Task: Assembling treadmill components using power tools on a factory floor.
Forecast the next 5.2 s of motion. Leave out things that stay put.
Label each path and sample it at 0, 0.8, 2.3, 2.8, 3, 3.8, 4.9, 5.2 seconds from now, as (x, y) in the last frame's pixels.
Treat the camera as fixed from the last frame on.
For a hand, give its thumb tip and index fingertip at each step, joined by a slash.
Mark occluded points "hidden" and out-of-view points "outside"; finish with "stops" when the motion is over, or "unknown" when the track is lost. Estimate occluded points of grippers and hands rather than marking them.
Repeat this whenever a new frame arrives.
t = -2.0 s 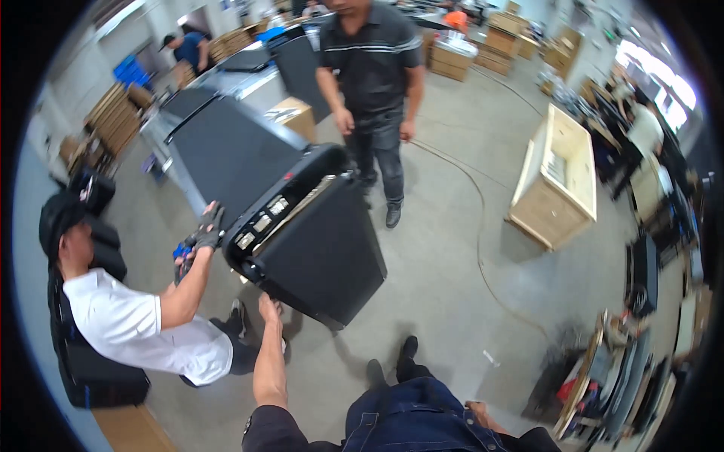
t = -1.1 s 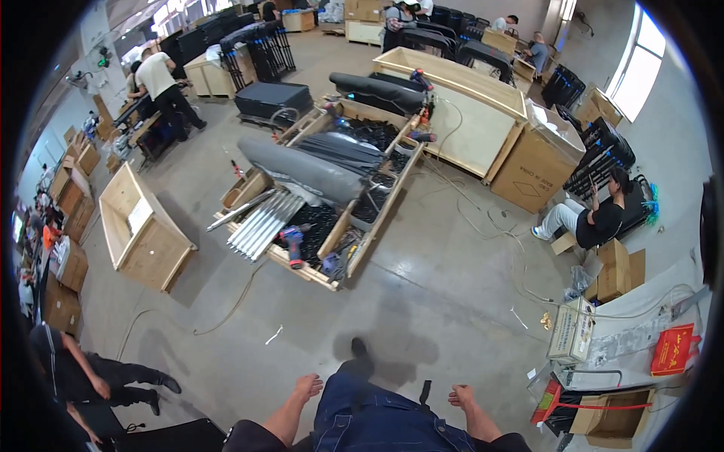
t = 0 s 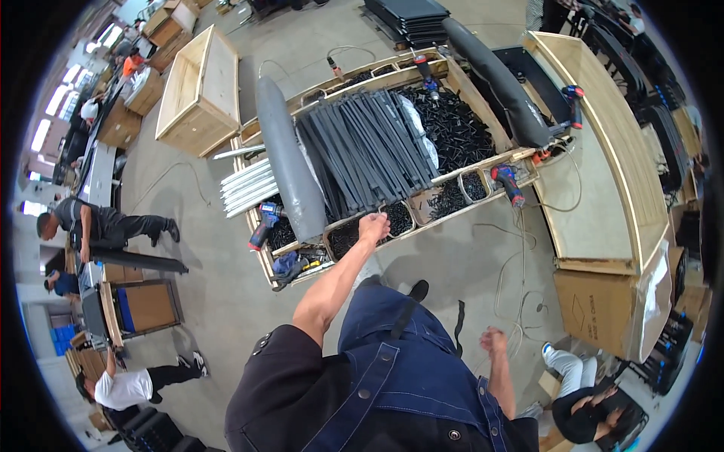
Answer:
long black strip: hidden hidden (409, 188) (402, 198) (406, 224) (442, 212) (482, 187) (480, 186)
left hand: (385, 212)/(386, 217) (394, 201)/(392, 216) (411, 187)/(407, 181) (332, 204)/(340, 200) (325, 211)/(329, 207) (353, 205)/(352, 204) (302, 231)/(285, 226) (301, 228)/(284, 225)
right hand: (490, 326)/(487, 329) (486, 270)/(484, 274) (402, 174)/(396, 179) (463, 223)/(460, 227) (474, 243)/(475, 249) (496, 240)/(498, 252) (492, 225)/(486, 234) (487, 224)/(482, 233)

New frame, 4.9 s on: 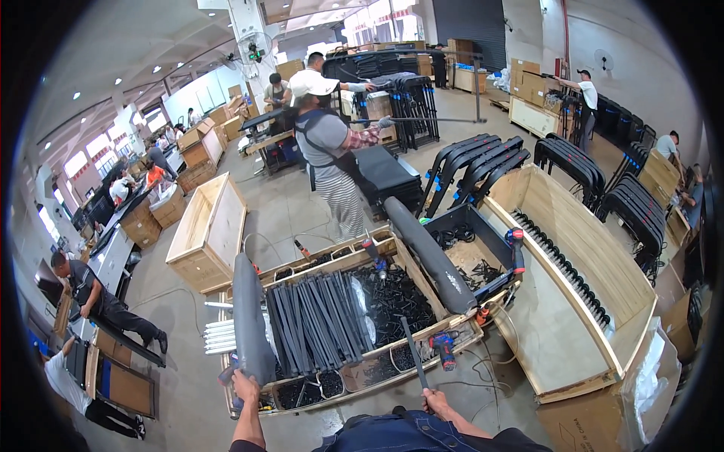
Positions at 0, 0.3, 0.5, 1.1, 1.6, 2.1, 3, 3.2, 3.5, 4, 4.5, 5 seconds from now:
long black strip: (415, 356) (413, 355) (412, 354) (421, 368) (401, 367) (348, 267) (344, 271) (340, 270) (388, 313) (407, 321) (408, 326) (411, 330)
black tubular treadmill frame: hidden hidden hidden (338, 267) (354, 291) (328, 288) (360, 283) (350, 284) (342, 284) (330, 286) (351, 282) (340, 281)
left hand: (252, 380)/(239, 373) (251, 377)/(239, 372) (251, 378)/(238, 372) (317, 390)/(321, 393) (266, 362)/(279, 365) (266, 348)/(277, 351) (261, 351)/(268, 354) (259, 349)/(265, 352) (262, 351)/(271, 355) (261, 349)/(272, 355) (258, 346)/(269, 352) (301, 368)/(308, 374)
right hand: (424, 389)/(421, 396) (421, 388)/(417, 396) (419, 386)/(416, 395) (439, 403)/(441, 414) (438, 405)/(448, 403) (389, 302)/(399, 299) (379, 309)/(387, 307) (381, 312)/(388, 306) (409, 366)/(415, 368) (421, 368)/(416, 378) (421, 376)/(418, 381) (421, 378)/(415, 380)

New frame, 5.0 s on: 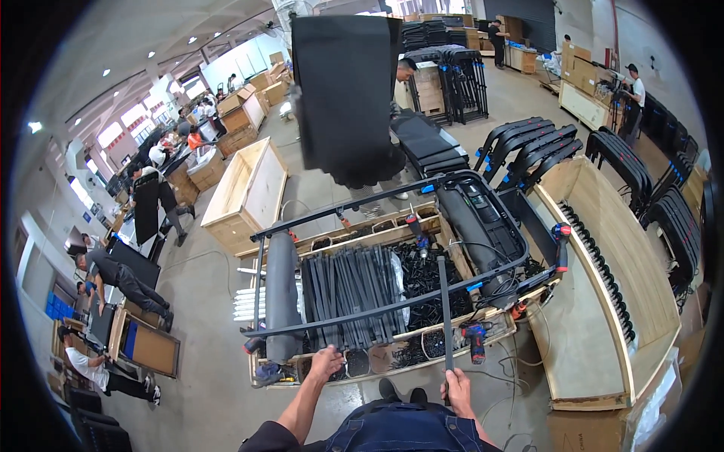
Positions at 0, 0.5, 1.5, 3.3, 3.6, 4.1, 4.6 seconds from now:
long black strip: (447, 319) (450, 322) (354, 267) (354, 278) (353, 292) hidden hidden
treadmill deck with black belt: (345, 96) (345, 96) (344, 235) (343, 244) (343, 241) (351, 251) (339, 274)
left hand: (329, 344)/(335, 350) (327, 343)/(329, 344) (324, 290)/(324, 286) (259, 247)/(273, 247) (261, 256)/(271, 255) (267, 281)/(275, 279) (291, 310)/(297, 310)
right hand: (449, 371)/(442, 372) (459, 384)/(452, 388) (367, 292)/(372, 282) (353, 288)/(354, 288) (364, 293)/(370, 286) (499, 211)/(487, 220) (494, 247)/(494, 252)

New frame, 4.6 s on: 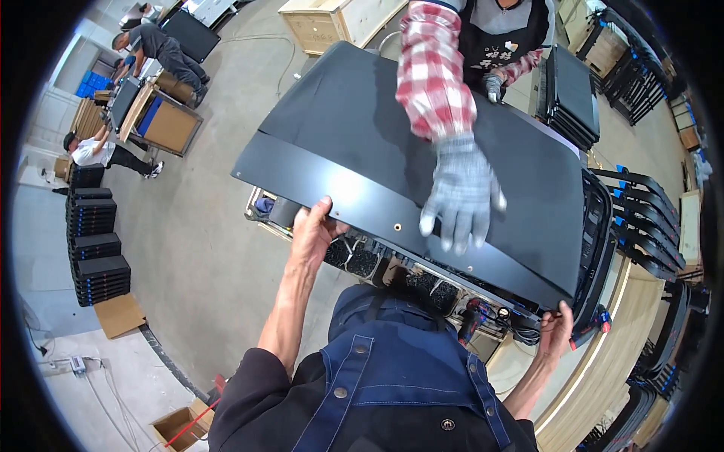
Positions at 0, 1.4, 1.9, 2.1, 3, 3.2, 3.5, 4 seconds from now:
treadmill deck with black belt: (413, 169) (430, 155) (425, 157) (439, 164) (433, 171) stops
left hand: (325, 197)/(334, 195) (272, 160)/(266, 165) (281, 132)/(276, 138) (286, 139)/(276, 146) (254, 158)/(257, 159) (263, 150)/(264, 157) (266, 151)/(265, 158) (270, 154)/(268, 160)
right hand: (566, 301)/(562, 300) (559, 277)/(562, 276) (561, 267)/(553, 275) (563, 273)/(558, 279) (552, 291)/(552, 298) stops

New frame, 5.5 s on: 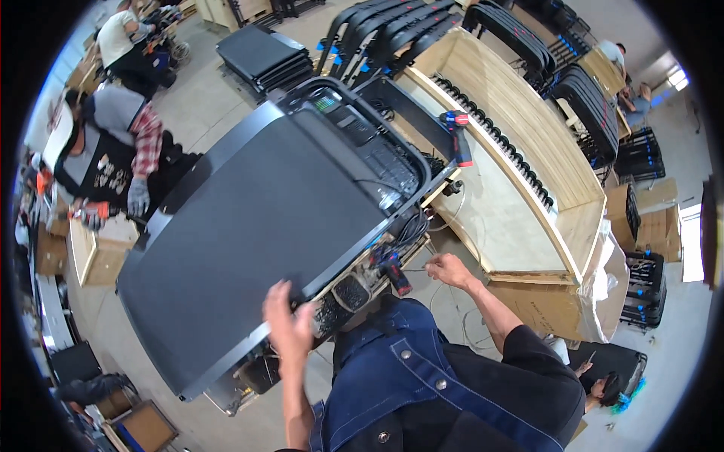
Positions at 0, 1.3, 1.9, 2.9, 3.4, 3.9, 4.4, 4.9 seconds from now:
black pneumatic screwdriver: hidden (500, 181) (516, 264) (304, 324) (300, 314) (294, 306) (250, 313) (218, 344)
small black bolt: hidden hidden hidden (299, 356) (292, 348) (283, 348) (264, 320) (234, 364)
left hand: (299, 308)/(282, 291) (345, 337)/(338, 333) (270, 357)/(269, 362) (302, 364)/(297, 356) (294, 354)/(289, 348) (282, 353)/(280, 346) (260, 317)/(272, 312) (282, 291)/(286, 294)
right hand: (430, 266)/(431, 266) (493, 179)/(496, 181) (520, 257)/(506, 239) (293, 307)/(285, 286) (286, 301)/(283, 275) (272, 295)/(274, 269) (238, 309)/(229, 283) (226, 352)/(206, 340)

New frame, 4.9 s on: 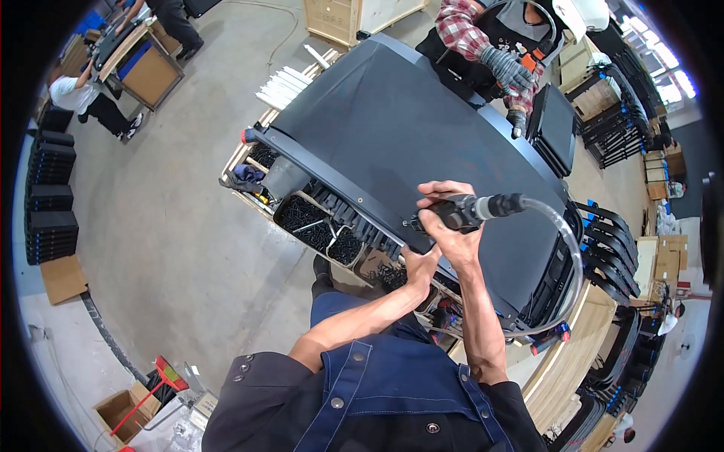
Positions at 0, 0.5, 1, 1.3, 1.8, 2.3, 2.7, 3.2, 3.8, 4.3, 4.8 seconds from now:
black pneumatic screwdriver: (455, 212) (448, 191) (448, 188) (442, 209) (444, 220) (444, 220) (444, 220) (444, 220) (444, 220) (444, 220) (447, 202)
silver L-shaped socket wrench: (313, 225) (313, 225) (313, 225) (313, 225) (313, 225) (330, 222) (299, 276) (337, 305) (385, 304) (384, 300) (390, 268)
small black nut: hidden hidden hidden hidden hidden hidden (342, 261) (366, 274) (399, 281) (398, 267) hidden
left hand: (442, 242)/(425, 240) (448, 238)/(417, 230) (452, 237)/(414, 231) (451, 238)/(411, 231) (348, 245)/(343, 238) (314, 227)/(323, 214) (316, 258)/(326, 253) (360, 276)/(364, 279) (391, 293)/(391, 280) (395, 273)/(392, 264) (409, 231)/(409, 234)
right hand: (422, 212)/(436, 188) (410, 205)/(414, 184) (411, 213)/(413, 188) (416, 211)/(423, 187) (398, 261)/(403, 256) (346, 262)/(348, 256) (348, 256)/(347, 255) (373, 274)/(371, 267) (401, 293)/(407, 289) (402, 277)/(404, 270) (431, 233)/(431, 179)

